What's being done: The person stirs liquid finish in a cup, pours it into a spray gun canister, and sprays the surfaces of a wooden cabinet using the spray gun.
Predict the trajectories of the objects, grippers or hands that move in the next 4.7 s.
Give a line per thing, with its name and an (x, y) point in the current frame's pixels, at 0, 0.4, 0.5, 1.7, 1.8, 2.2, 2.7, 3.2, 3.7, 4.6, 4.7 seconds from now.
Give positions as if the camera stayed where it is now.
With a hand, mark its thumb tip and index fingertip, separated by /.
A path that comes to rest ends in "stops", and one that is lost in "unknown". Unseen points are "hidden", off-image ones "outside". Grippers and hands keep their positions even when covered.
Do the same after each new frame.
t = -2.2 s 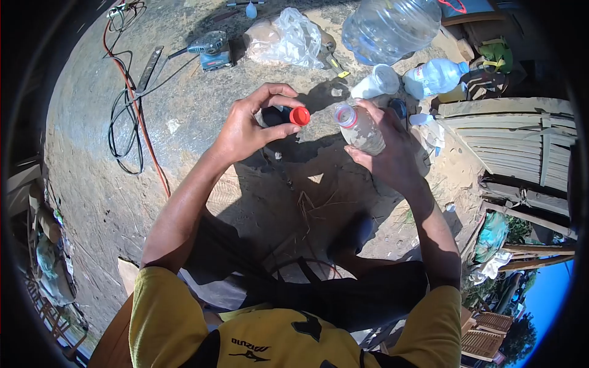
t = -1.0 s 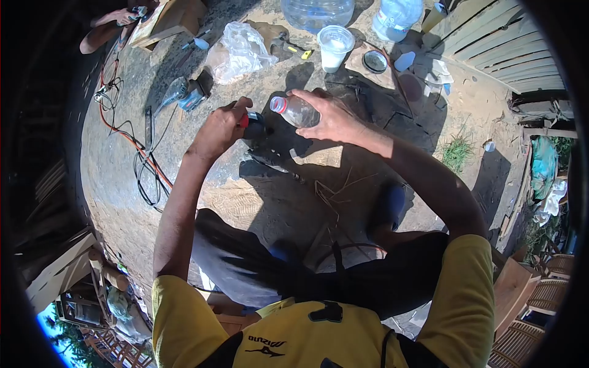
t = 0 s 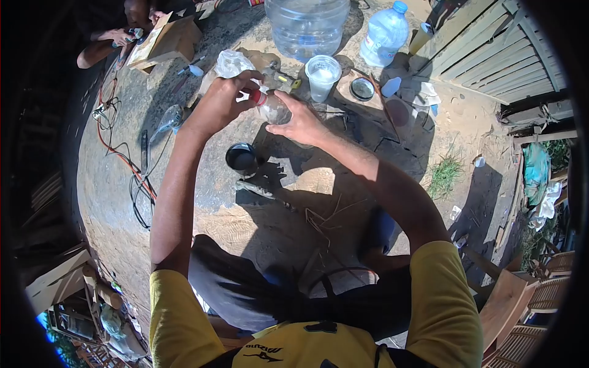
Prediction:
small clear plastic bottle: (273, 108) (277, 98) (275, 96) stops
red bottle cap: (257, 96) (274, 71) (271, 66) (262, 71) stops
spray gun with metal cup: (244, 171) (244, 171) (244, 171) (244, 168) (245, 166) (260, 175) (276, 183) (281, 182) (276, 176) (257, 186) (248, 192)
wooden stirring stick: (384, 106) (384, 106) (384, 106) (383, 100) (383, 100) (386, 128) (277, 188) (280, 177) (367, 151) hidden hidden
left hand: (256, 102)/(262, 78) (276, 77)/(283, 56) (273, 73)/(281, 54) (256, 175)/(239, 145) (256, 173)/(243, 146) (271, 182)/(254, 148) (286, 191)/(263, 154) (293, 190)/(270, 153) (293, 181)/(273, 147) (279, 194)/(245, 157) (274, 197)/(235, 161)
right hand: (266, 130)/(276, 91) (268, 104)/(281, 74) (268, 99)/(282, 70) (392, 121)/(398, 119) (393, 121)/(399, 120) (424, 155)/(422, 148) (315, 175)/(303, 168) (319, 176)/(315, 170) (403, 170)/(398, 160) (365, 101)/(350, 78) (364, 102)/(352, 81)

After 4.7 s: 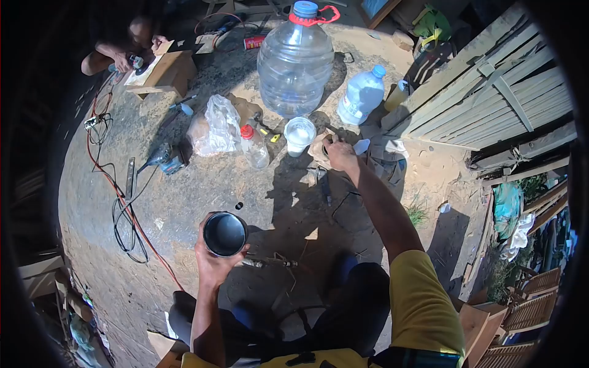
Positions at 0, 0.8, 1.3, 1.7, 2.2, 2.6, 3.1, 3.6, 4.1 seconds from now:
red air hose: (309, 307) (309, 307) (309, 307) (309, 307) (309, 307) (309, 307) outside outside hidden

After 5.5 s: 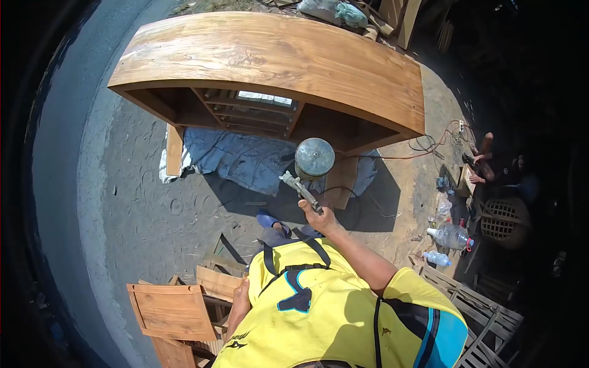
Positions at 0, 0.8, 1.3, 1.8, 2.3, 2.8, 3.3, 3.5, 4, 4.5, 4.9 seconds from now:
spray gun with metal cup: (306, 175) (352, 136) (354, 123) (360, 131) (357, 130) (346, 113) (343, 115) (352, 112) (353, 116) (358, 115) (351, 115)
round metal cup lid: (315, 156) (360, 123) (363, 113) (371, 123) (369, 124) (360, 104) (355, 103) (368, 103) (365, 106) (374, 107) (364, 103)
red air hose: (373, 157) (331, 194) (325, 172) (325, 167) (322, 167) (319, 161) (330, 166) (330, 164) (334, 169) (334, 169) (328, 172)
left hand: (246, 280)/(255, 284) (274, 183)/(264, 182) (287, 170)/(282, 168) (339, 149)/(343, 148) (335, 150)/(338, 147) (326, 137)/(327, 133) (331, 144)/(331, 139) (323, 148)/(321, 142) (279, 180)/(275, 173) (279, 180)/(273, 175) (277, 181)/(272, 178)
right hand: (298, 203)/(302, 197) (340, 145)/(341, 148) (342, 128)/(340, 134) (346, 134)/(347, 138) (343, 134)/(343, 135) (334, 123)/(330, 125) (336, 126)/(332, 127) (343, 121)/(336, 122) (347, 126)/(340, 128) (352, 123)/(343, 125) (346, 124)/(338, 126)

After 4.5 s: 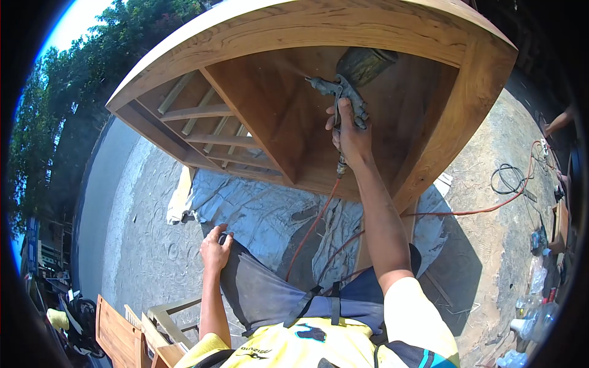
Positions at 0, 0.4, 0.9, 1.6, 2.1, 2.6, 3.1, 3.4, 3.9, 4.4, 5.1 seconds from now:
spray gun with metal cup: (351, 83) (348, 97) (344, 140) (342, 52) (339, 81) (337, 124) (348, 56) (354, 47) (354, 105) (354, 122) (376, 65)
round metal cup lid: (379, 52) (364, 62) (345, 113) (345, 79) (344, 51) (336, 99) (344, 91) (350, 86) (361, 76) (356, 95) (408, 43)
red air hose: (316, 221) (315, 232) (340, 251) (293, 211) (292, 218) (299, 236) (289, 210) (287, 207) (295, 225) (304, 242) (288, 215)
left hand: (230, 236)/(224, 227) (226, 238)/(220, 230) (229, 238)/(221, 230) (233, 244)/(225, 233) (244, 246)/(239, 231) (255, 247)/(251, 229) (262, 249)/(258, 230) unknown
right hand: (340, 100)/(329, 115) (338, 117)/(333, 129) (334, 156)/(338, 163) (331, 60)/(332, 65) (326, 98)/(333, 105) (326, 138)/(336, 146) (328, 72)/(336, 82) (335, 61)/(340, 71) (339, 122)/(345, 133) (341, 140)/(351, 147) (355, 79)/(353, 86)

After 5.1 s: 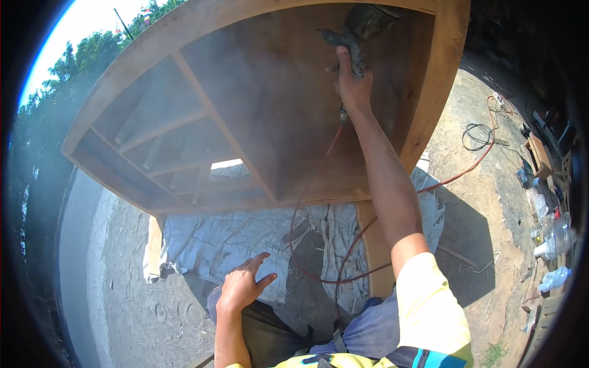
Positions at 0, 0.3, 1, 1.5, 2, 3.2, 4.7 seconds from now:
spray gun with metal cup: (355, 35) (355, 67) (356, 92) (372, 47) (354, 111) outside (351, 104)
round metal cup lid: (382, 10) (366, 35) (358, 59) (394, 21) (361, 86) hidden (388, 78)
red air hose: (294, 221) (305, 234) (329, 237) (304, 222) (343, 223) (88, 201) (202, 232)
left hand: (277, 277)/(265, 255) (277, 275)/(266, 253) (282, 275)/(272, 252) (283, 276)/(272, 254) (231, 290)/(223, 267) (121, 96)/(115, 67) (151, 43)/(148, 22)
right hand: (338, 50)/(333, 62) (342, 85)/(344, 101) (342, 116)/(350, 128) (347, 66)/(344, 79) (337, 128)/(342, 144) (240, 30)/(248, 83) (294, 119)/(303, 143)

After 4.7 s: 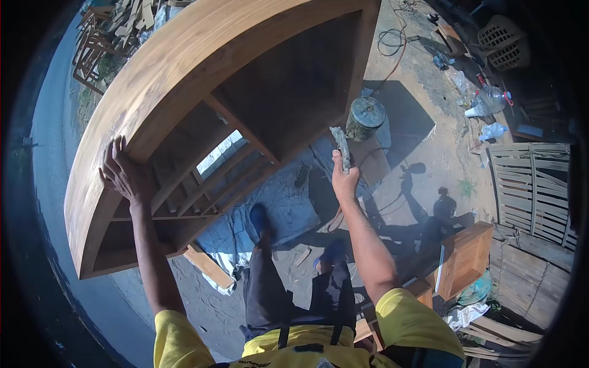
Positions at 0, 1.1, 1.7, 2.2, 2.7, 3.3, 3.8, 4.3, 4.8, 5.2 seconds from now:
spray gun with metal cup: (354, 132) (305, 47) (308, 78) (293, 33) (306, 63) (311, 82) (295, 47) (304, 67) (311, 94) (294, 80)
round metal cup lid: (368, 111) (315, 25) (311, 60) (301, 10) (310, 42) (313, 62) (302, 21) (308, 47) (312, 77) (300, 60)
red air hose: (333, 221) (293, 171) (306, 173) (293, 170) (294, 175) (315, 178) (296, 179) (299, 182) (314, 177) (292, 190)
left hand: (141, 150)/(118, 136) (115, 121)/(99, 107) (114, 115)/(100, 101) (117, 116)/(101, 104) (115, 116)/(100, 103) (119, 113)/(98, 102) (122, 118)/(103, 107) (125, 119)/(102, 108) (122, 117)/(101, 106) (122, 115)/(103, 104)
right hand: (335, 152)/(337, 156) (288, 63)/(293, 66) (297, 91)/(303, 94) (276, 53)/(285, 50) (293, 77)/(302, 78) (301, 95)/(307, 97) (279, 65)/(284, 64) (292, 84)/(298, 86) (300, 108)/(307, 112) (280, 96)/(286, 105)

